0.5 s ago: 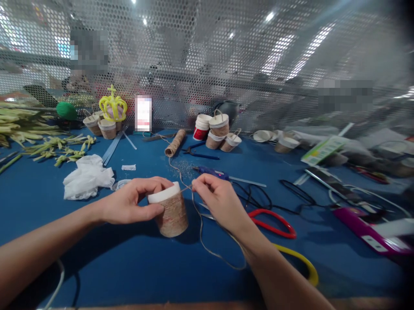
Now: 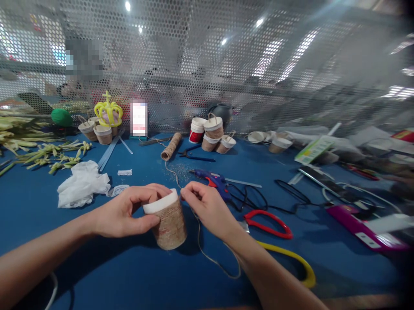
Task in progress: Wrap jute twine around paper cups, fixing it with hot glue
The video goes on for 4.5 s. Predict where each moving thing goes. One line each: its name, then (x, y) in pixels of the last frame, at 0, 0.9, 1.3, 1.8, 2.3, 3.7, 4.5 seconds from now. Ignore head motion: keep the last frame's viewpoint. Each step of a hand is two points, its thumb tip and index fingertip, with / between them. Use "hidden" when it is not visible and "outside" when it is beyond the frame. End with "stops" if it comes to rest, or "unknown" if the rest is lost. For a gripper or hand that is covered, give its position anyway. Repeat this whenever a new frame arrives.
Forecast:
twine-wrapped paper cup: (167, 220) (168, 213) (167, 208) (168, 207) (168, 206) (168, 198) (171, 195)
jute twine strand: (199, 241) (200, 257) (200, 258) (201, 253) (199, 252) (179, 248) (176, 265)
left hand: (161, 219)/(149, 220) (166, 215)/(163, 212) (161, 219)/(168, 211) (162, 214)/(167, 205) (160, 214)/(167, 205) (160, 200)/(161, 206) (163, 199)/(162, 206)
right hand: (181, 188)/(185, 201) (179, 188)/(180, 197) (175, 192)/(174, 198) (178, 189)/(175, 194) (176, 188)/(175, 191) (164, 201)/(169, 184) unknown

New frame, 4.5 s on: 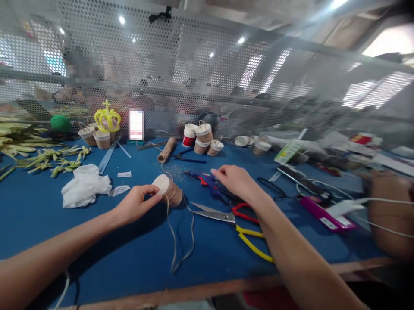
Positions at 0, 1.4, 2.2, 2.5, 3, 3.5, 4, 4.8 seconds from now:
twine-wrapped paper cup: (169, 191) (158, 188) stops
blue hot glue gun: (210, 182) (191, 194) (190, 197) (189, 197) (190, 197) (191, 195) (190, 198) (194, 195)
jute twine strand: (175, 250) (169, 243) (170, 245) stops
left hand: (162, 194)/(161, 201) (155, 191)/(162, 192) stops

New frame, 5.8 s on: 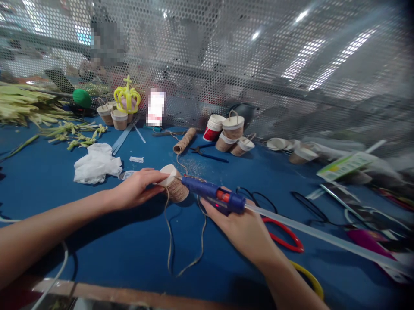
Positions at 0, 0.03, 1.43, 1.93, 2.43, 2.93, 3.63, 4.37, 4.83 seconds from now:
blue hot glue gun: (215, 195) (216, 195) (215, 194) (216, 196) (213, 199) (210, 201) (213, 195) (210, 176) (219, 171)
right hand: (209, 203)/(199, 199) (210, 203)/(200, 200) (215, 204)/(198, 200) (209, 205)/(198, 202) (206, 201)/(199, 205) (201, 205)/(206, 214) (211, 201)/(197, 202) (202, 183)/(202, 185) (218, 173)/(219, 172)

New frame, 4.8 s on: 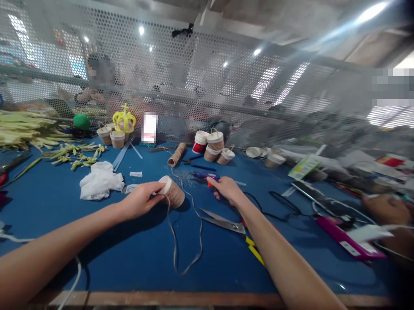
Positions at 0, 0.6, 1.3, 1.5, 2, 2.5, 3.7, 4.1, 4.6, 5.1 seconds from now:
twine-wrapped paper cup: (172, 192) (170, 187) (177, 203) (178, 206) (178, 215) (179, 219) (170, 214) (170, 201) (166, 192) (167, 195)
jute twine strand: (175, 251) (177, 247) (193, 237) (194, 239) (195, 237) (196, 219) (177, 247) (178, 241) (169, 233) (177, 242)
left hand: (163, 195)/(167, 195) (162, 191)/(165, 191) (168, 204)/(174, 203) (169, 204)/(175, 205) (169, 209)/(177, 208) (168, 212)/(176, 212) (176, 211)/(174, 214) (170, 199)/(169, 204) (165, 190)/(162, 195) (163, 196)/(160, 201)
right hand: (207, 181)/(209, 180) (162, 215)/(165, 211) (185, 190)/(185, 196) (186, 191)/(187, 197) (185, 194)/(187, 200) (185, 196)/(180, 194) (178, 204)/(178, 209) (179, 202)/(178, 195) (170, 256)/(163, 252) (204, 193)/(208, 200)

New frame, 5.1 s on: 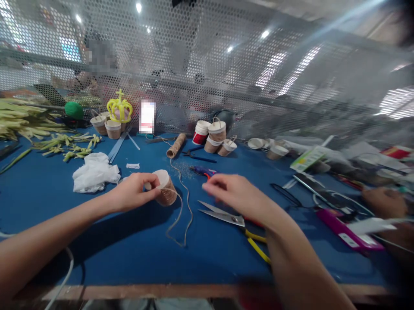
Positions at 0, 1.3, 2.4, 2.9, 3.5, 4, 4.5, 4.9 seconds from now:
blue hot glue gun: (207, 173) (202, 187) (201, 190) (200, 192) (204, 189) stops
left hand: (161, 189)/(157, 194) (163, 184)/(159, 189) (164, 185)/(167, 181) stops
right hand: (203, 186)/(208, 193) (198, 199)/(186, 198) (195, 194)/(192, 198) (199, 197)/(190, 198) (201, 197)/(191, 196) (206, 198)/(190, 196) (202, 196)/(190, 195) (202, 195)/(191, 193)

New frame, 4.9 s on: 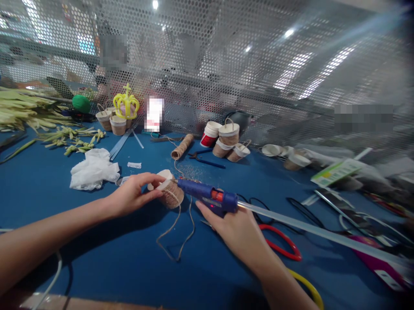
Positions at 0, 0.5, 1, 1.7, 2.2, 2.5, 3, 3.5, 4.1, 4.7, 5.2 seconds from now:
blue hot glue gun: (210, 197) (205, 203) (212, 195) (209, 199) (203, 204) (211, 197) (210, 194) (212, 188) (224, 173) (220, 178) (222, 188)
right hand: (207, 206)/(194, 202) (203, 209)/(191, 208) (218, 206)/(196, 200) (207, 211)/(192, 206) (204, 215)/(187, 210) (209, 209)/(193, 204) (207, 207)/(194, 201) (198, 200)/(208, 215) (212, 179)/(214, 183) (216, 180)/(220, 180) (173, 202)/(170, 196)

